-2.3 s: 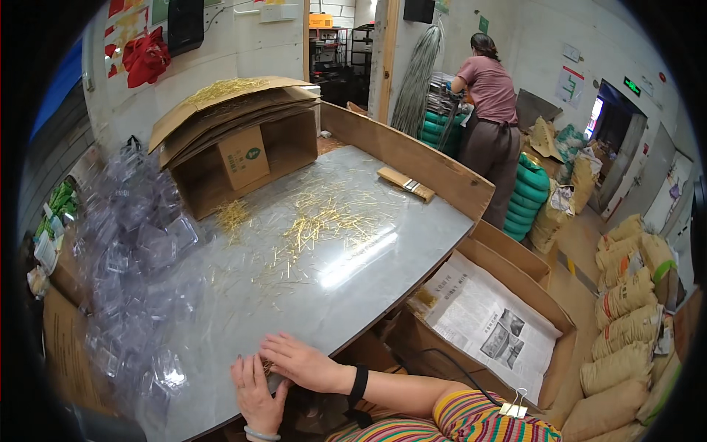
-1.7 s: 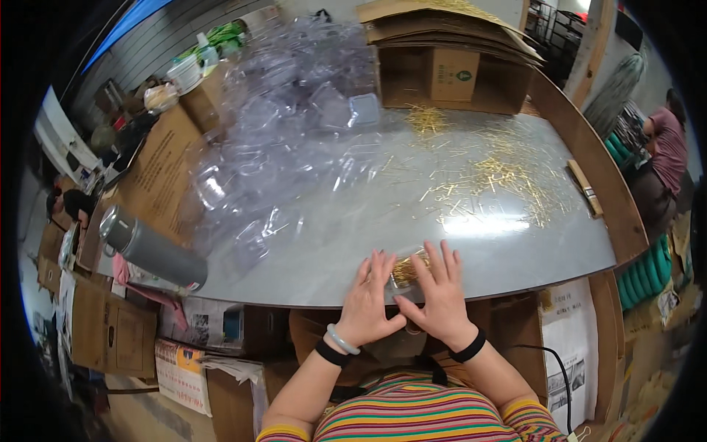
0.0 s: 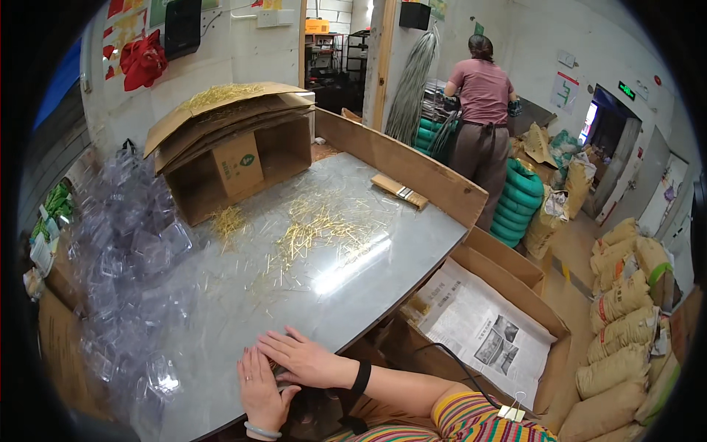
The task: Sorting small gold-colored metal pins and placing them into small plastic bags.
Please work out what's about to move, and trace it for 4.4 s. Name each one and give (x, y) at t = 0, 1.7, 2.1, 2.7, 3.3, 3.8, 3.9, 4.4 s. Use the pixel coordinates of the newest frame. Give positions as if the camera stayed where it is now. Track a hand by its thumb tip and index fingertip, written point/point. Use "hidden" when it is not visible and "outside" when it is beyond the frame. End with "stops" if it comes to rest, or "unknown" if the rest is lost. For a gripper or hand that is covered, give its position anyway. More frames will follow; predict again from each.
small clear plastic box of gold pins: (276, 370) (276, 357) (275, 357) (273, 356) (273, 364) (360, 270) (408, 240) (450, 222)
left hand: (302, 386)/(258, 352) (291, 373)/(263, 347) (289, 372)/(264, 347) (290, 374)/(259, 348) (297, 385)/(254, 347) (307, 387)/(258, 351) (307, 387)/(260, 352) (298, 391)/(256, 356)
right hand: (280, 377)/(259, 342) (298, 364)/(290, 325) (301, 361)/(297, 328) (295, 365)/(283, 342) (304, 372)/(281, 350) (378, 287)/(370, 265) (414, 252)/(413, 234) (452, 233)/(454, 224)

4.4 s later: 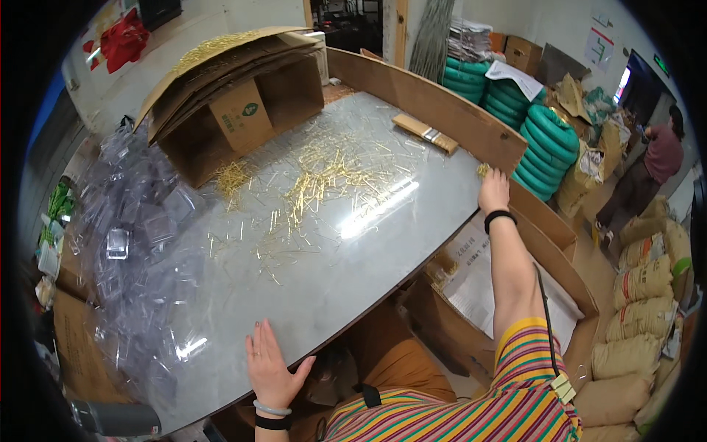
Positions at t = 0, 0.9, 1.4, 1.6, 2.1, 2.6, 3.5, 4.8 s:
small bunch of loose gold pins: hidden (371, 206) (272, 279) (276, 270) (258, 291) (252, 297) (287, 316) (294, 319)
left hand: (310, 361)/(264, 325) (316, 366)/(267, 330) (321, 354)/(269, 325) (323, 355)/(271, 324) (310, 360)/(245, 326) (304, 353)/(249, 321) (286, 348)/(244, 323) (300, 340)/(277, 312)
right hand: (486, 183)/(488, 172) (381, 222)/(373, 197) (289, 292)/(274, 259) (292, 299)/(281, 262) (268, 337)/(257, 304) (263, 332)/(252, 312) (319, 312)/(316, 270) (300, 301)/(297, 292)

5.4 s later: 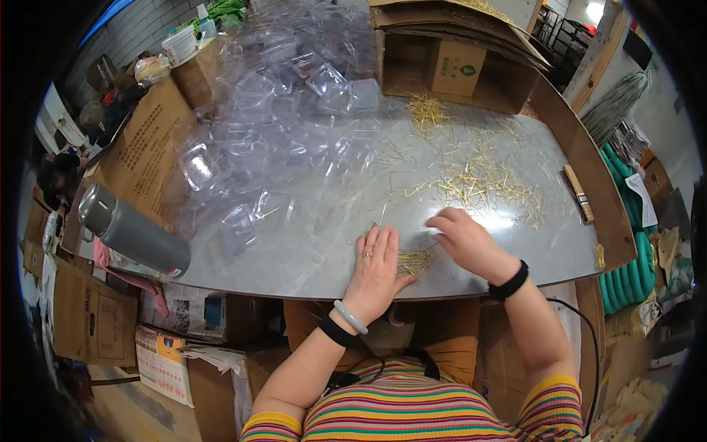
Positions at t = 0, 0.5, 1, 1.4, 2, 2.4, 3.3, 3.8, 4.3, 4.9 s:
small bunch of loose gold pins: (413, 262) (409, 259) (405, 262) (398, 260) (399, 265) (399, 268) (403, 264) stops
left hand: (409, 277)/(394, 231) (409, 283)/(401, 241) (390, 285)/(395, 252) (392, 284)/(383, 240) (384, 275)/(386, 238) (395, 276)/(390, 239) (378, 288)/(378, 236) (375, 321)/(365, 273) (383, 318)/(377, 271) (383, 307)/(386, 272)
right hand: (441, 245)/(429, 229) (427, 267)/(428, 235) (422, 285)/(419, 246) (412, 273)/(421, 236) (451, 248)/(456, 228) (462, 245)/(469, 231) (466, 290)/(465, 245) (465, 312)/(464, 271) stops

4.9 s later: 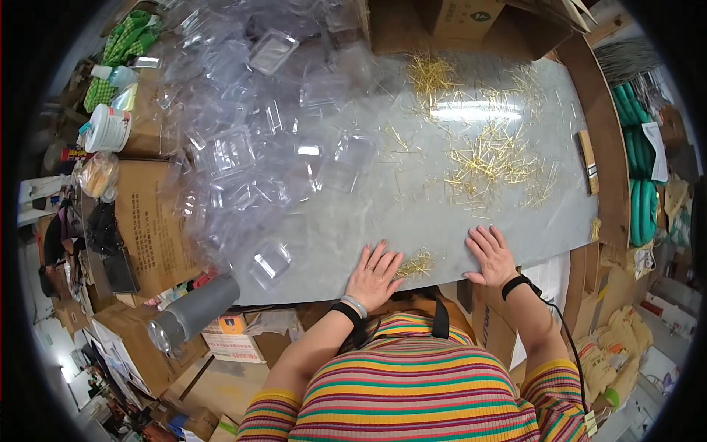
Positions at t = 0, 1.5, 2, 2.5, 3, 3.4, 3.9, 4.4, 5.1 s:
small bunch of loose gold pins: (415, 266) (414, 263) (401, 265) (408, 264) (409, 263) (405, 260) (404, 267) (399, 266) (394, 267)
left hand: (401, 281)/(400, 254) (404, 273)/(404, 245) (392, 275)/(393, 246) (394, 272)/(399, 243) (399, 268)/(404, 246) (397, 266)/(403, 246) (393, 273)/(402, 253) (392, 271)/(388, 240) (390, 272)/(383, 244)
right hand: (465, 275)/(468, 239) (424, 276)/(427, 248) (416, 269)/(409, 257) (411, 273)/(415, 245) (430, 266)/(427, 250) (423, 268)/(419, 248) (403, 207)/(395, 187) (420, 229)/(411, 213) (400, 247)/(404, 243)

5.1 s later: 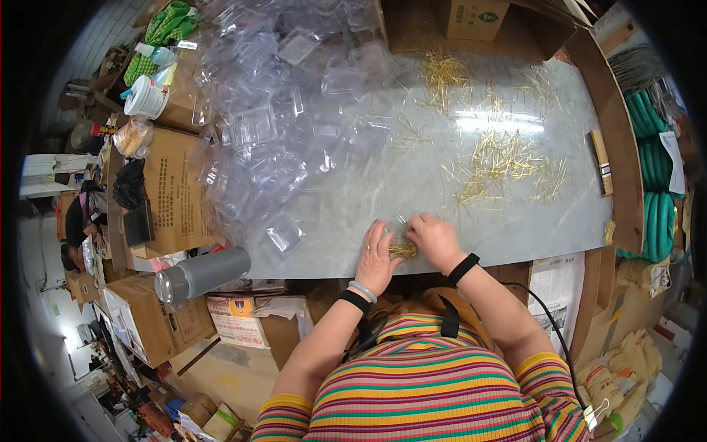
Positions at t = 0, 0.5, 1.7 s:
right hand: (411, 235)/(415, 231) (421, 238)/(411, 223) (413, 263)/(412, 237)

